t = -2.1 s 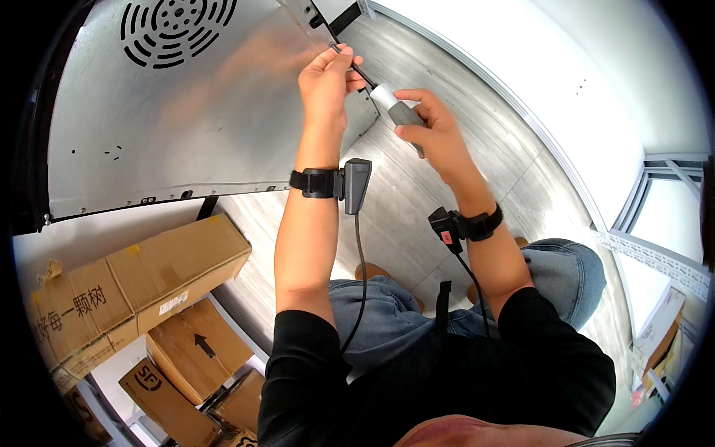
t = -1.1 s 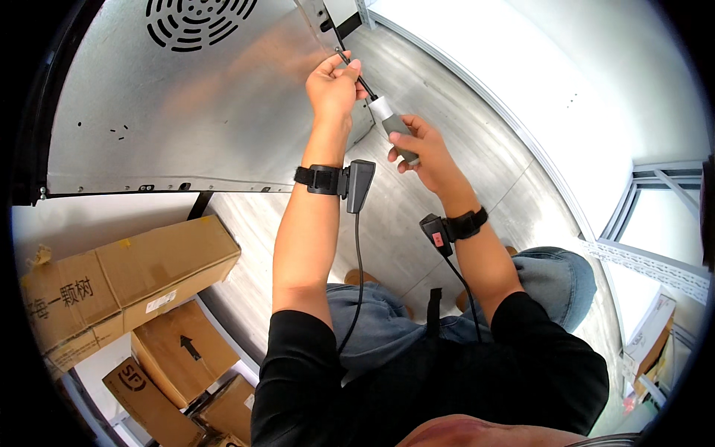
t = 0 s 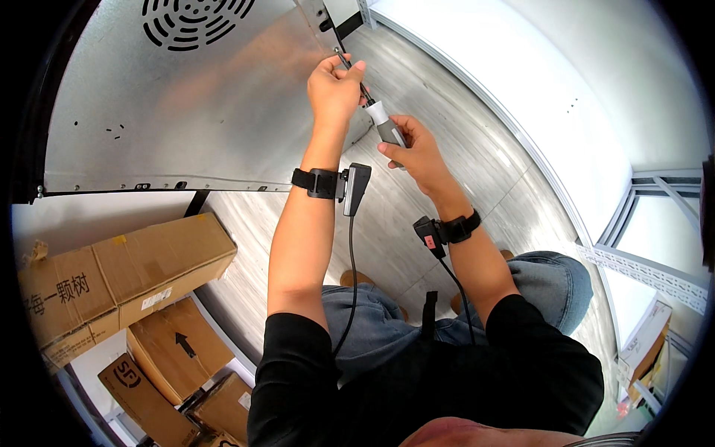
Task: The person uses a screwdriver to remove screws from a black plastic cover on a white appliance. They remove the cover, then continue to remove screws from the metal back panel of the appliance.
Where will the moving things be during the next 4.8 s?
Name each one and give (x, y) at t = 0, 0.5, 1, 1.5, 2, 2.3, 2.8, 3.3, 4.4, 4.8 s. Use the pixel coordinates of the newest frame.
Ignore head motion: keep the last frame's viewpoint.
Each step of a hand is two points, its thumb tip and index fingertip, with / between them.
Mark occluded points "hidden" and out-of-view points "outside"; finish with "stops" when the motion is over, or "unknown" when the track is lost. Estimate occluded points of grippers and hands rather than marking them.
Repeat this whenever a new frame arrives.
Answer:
gray-handled screwdriver: (378, 113) (375, 114) (385, 119) (473, 120) (538, 129) (553, 155) (546, 171) (528, 157) (403, 132) (396, 133)
small metal screw: (336, 49) (334, 51) (350, 50) (514, 58) (588, 90) (595, 106) (591, 116) (586, 139) stops
left hand: (358, 65)/(352, 62) (350, 60)/(349, 58) (350, 62)/(347, 60) (435, 64)/(438, 66) (513, 74)/(515, 78) (542, 97)/(539, 97) (547, 108)/(546, 107) (530, 100)/(530, 101) (353, 85)/(362, 83) (352, 83)/(364, 80)
right hand: (380, 143)/(385, 123) (390, 140)/(388, 124) (399, 146)/(398, 129) (493, 141)/(486, 129) (552, 149)/(543, 140) (559, 174)/(552, 163) (545, 190)/(543, 180) (531, 178)/(527, 167) (429, 149)/(414, 138) (419, 151)/(406, 139)

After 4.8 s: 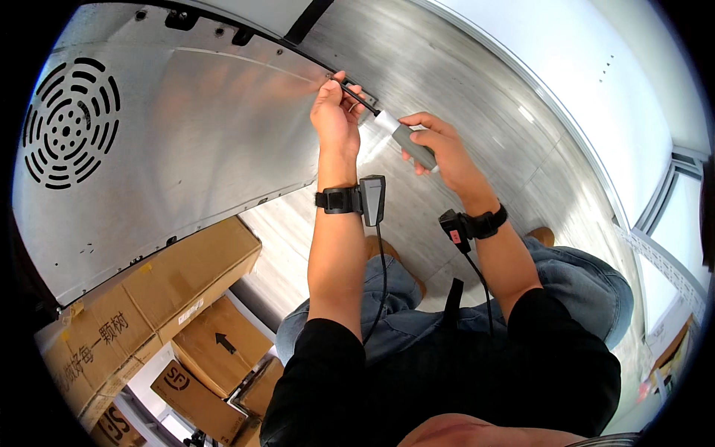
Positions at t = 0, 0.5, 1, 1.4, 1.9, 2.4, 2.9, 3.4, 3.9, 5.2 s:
gray-handled screwdriver: (388, 122) (383, 122) (381, 128) (377, 129) (378, 129) (378, 128) (375, 132) (373, 132) (375, 130) (546, 152)
small metal screw: (328, 75) (329, 76) (326, 78) (325, 79) (325, 79) (325, 80) (321, 82) (320, 83) (319, 82) (543, 67)
left hand: (332, 83)/(343, 74) (330, 82)/(343, 75) (343, 79)/(344, 79) (336, 82)/(342, 79) (343, 85)/(344, 82) (343, 84)/(344, 83) (339, 87)/(340, 83) (338, 91)/(337, 84) (336, 88)/(336, 87) (538, 64)/(538, 66)
right hand: (416, 135)/(400, 124) (411, 135)/(394, 127) (390, 153)/(392, 132) (396, 139)/(384, 139) (384, 152)/(389, 141) (387, 151)/(392, 135) (387, 148)/(384, 143) (384, 151)/(383, 142) (384, 153)/(385, 139) (552, 169)/(543, 159)

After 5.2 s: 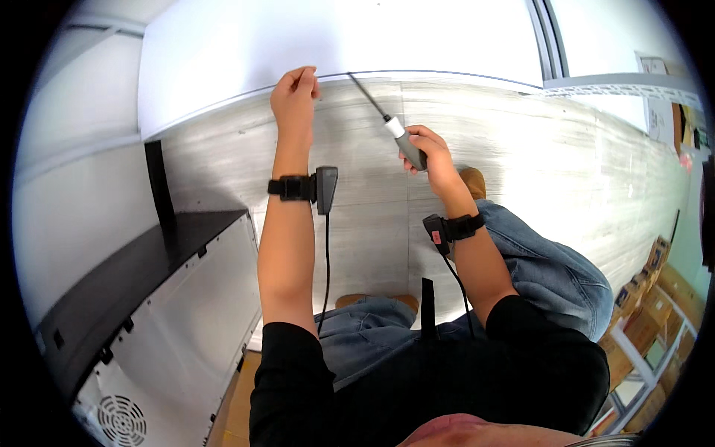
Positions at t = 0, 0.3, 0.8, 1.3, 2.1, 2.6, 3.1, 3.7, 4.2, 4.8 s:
gray-handled screwdriver: (394, 127) (426, 106) (427, 116) (409, 129) (300, 220) (288, 231) (285, 235) (287, 236) (289, 236) (290, 231)
small metal screw: (314, 69) (376, 36) (380, 24) (386, 27) hidden hidden hidden hidden hidden hidden
left hand: (309, 72)/(314, 71) (373, 39)/(371, 40) (376, 28)/(375, 27) (363, 35)/(364, 35) (252, 218)/(254, 207) (247, 225)/(248, 218) (244, 228)/(245, 220) (245, 225)/(248, 222) stops
right hand: (411, 136)/(398, 135) (440, 120)/(427, 117) (440, 130)/(426, 129) (424, 140)/(412, 139) (315, 222)/(310, 215) (302, 233)/(299, 226) (298, 237)/(294, 231) (299, 244)/(299, 236) (300, 243)/(304, 239) (304, 245)/(306, 227)

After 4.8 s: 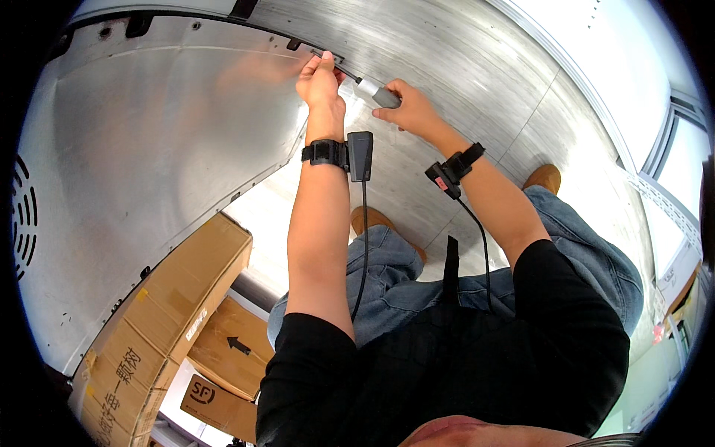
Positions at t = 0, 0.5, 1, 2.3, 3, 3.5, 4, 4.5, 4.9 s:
left hand: (327, 52)/(324, 56) (309, 57)/(324, 52) stops
right hand: (375, 109)/(384, 96) (382, 105)/(382, 97) (386, 99)/(381, 100) (392, 94)/(383, 97) (387, 95)/(383, 95) (378, 109)/(381, 92) stops

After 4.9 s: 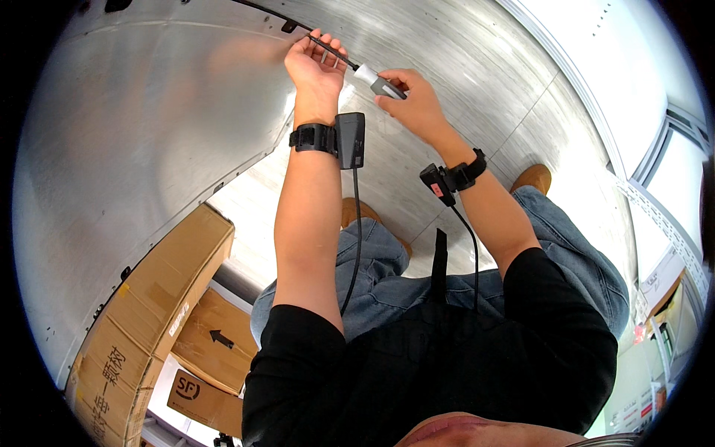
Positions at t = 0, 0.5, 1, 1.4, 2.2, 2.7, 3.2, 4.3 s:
gray-handled screwdriver: (365, 74) (365, 75) (366, 82) (390, 78) (552, 103) (557, 107) (559, 104) (396, 88)
small metal screw: (307, 35) (309, 34) (312, 37) (337, 27) (559, 26) (571, 33) (570, 34) hidden
left hand: (306, 41)/(320, 32) (307, 39)/(320, 32) (309, 42)/(322, 34) (332, 32)/(343, 23) (561, 23)/(557, 22) (569, 35)/(569, 31) (560, 32)/(558, 26) (351, 59)/(356, 55)
right hand: (378, 97)/(381, 78) (376, 98)/(381, 79) (375, 108)/(379, 85) (401, 102)/(401, 83) (548, 122)/(549, 109) (552, 123)/(553, 113) (554, 120)/(554, 109) (417, 101)/(413, 99)

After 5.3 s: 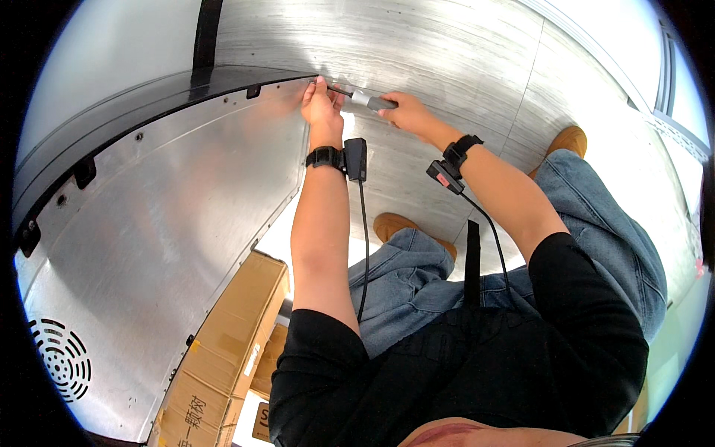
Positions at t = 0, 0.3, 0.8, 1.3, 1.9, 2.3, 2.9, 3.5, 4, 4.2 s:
gray-handled screwdriver: (361, 98) (361, 100) (363, 97) (363, 96) (365, 93) (367, 89) (367, 87) (369, 84) stops
small metal screw: (314, 82) (313, 84) (313, 81) (313, 77) (315, 74) (315, 71) (315, 67) (314, 62) stops
left hand: (320, 78)/(320, 81) (321, 81)/(316, 83) (321, 78)/(318, 79) (318, 76)/(320, 74) (321, 73)/(321, 70) (324, 69)/(324, 69) (313, 69)/(320, 64) (313, 66)/(320, 59) stops
right hand: (378, 112)/(379, 101) (378, 116)/(377, 96) (377, 116)/(380, 99) (377, 111)/(381, 106) (381, 112)/(385, 102) (385, 112)/(388, 88) (386, 108)/(391, 91) (386, 101)/(391, 88) stops

